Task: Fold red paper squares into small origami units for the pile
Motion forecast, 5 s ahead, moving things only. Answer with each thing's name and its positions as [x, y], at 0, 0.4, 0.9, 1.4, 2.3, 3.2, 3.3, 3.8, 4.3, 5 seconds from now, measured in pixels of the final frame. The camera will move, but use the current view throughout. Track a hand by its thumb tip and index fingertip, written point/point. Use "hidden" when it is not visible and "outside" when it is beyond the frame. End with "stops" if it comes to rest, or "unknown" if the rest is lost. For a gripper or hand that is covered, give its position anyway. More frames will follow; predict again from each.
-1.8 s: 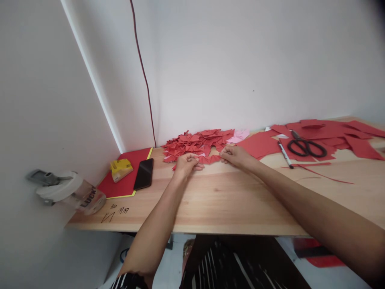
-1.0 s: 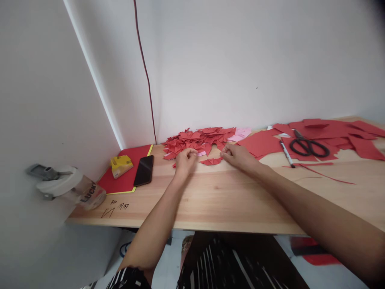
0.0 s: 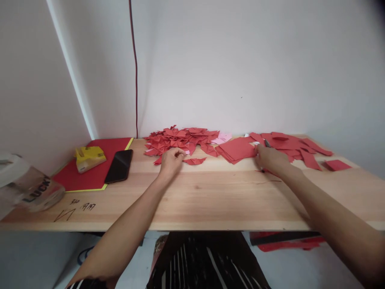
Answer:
white pen with black end: [259, 150] [258, 141] [211, 137] [213, 150] [217, 161] stops
left hand: [183, 155]/[186, 155] [187, 159]/[191, 156] [196, 166]/[195, 159] [197, 164]/[195, 161] stops

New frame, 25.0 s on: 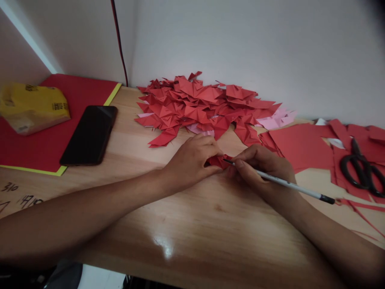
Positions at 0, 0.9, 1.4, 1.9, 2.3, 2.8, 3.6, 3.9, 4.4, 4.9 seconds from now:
white pen with black end: [277, 181] [276, 179] [276, 179] [275, 179] [278, 180] [285, 172] [273, 163] stops
small folded red origami unit: [218, 161] [218, 162] [218, 162] [218, 162] [218, 162] [224, 163] [232, 154] [230, 152] [215, 102] [203, 72]
left hand: [227, 168]/[224, 162] [225, 168]/[224, 163] [225, 168]/[224, 162] [224, 168]/[224, 162] [225, 168]/[224, 162] [226, 170]/[229, 160] [228, 165]/[230, 148] [226, 163]/[226, 147] [216, 111]/[218, 96] [197, 79]/[202, 68]
right hand: [234, 162]/[237, 168] [232, 162]/[236, 168] [233, 162]/[236, 168] [233, 163]/[236, 168] [235, 163]/[238, 167] [254, 145]/[246, 140] [247, 142]/[240, 138] [256, 144]/[246, 140] [258, 144]/[247, 142] [257, 142]/[245, 144]

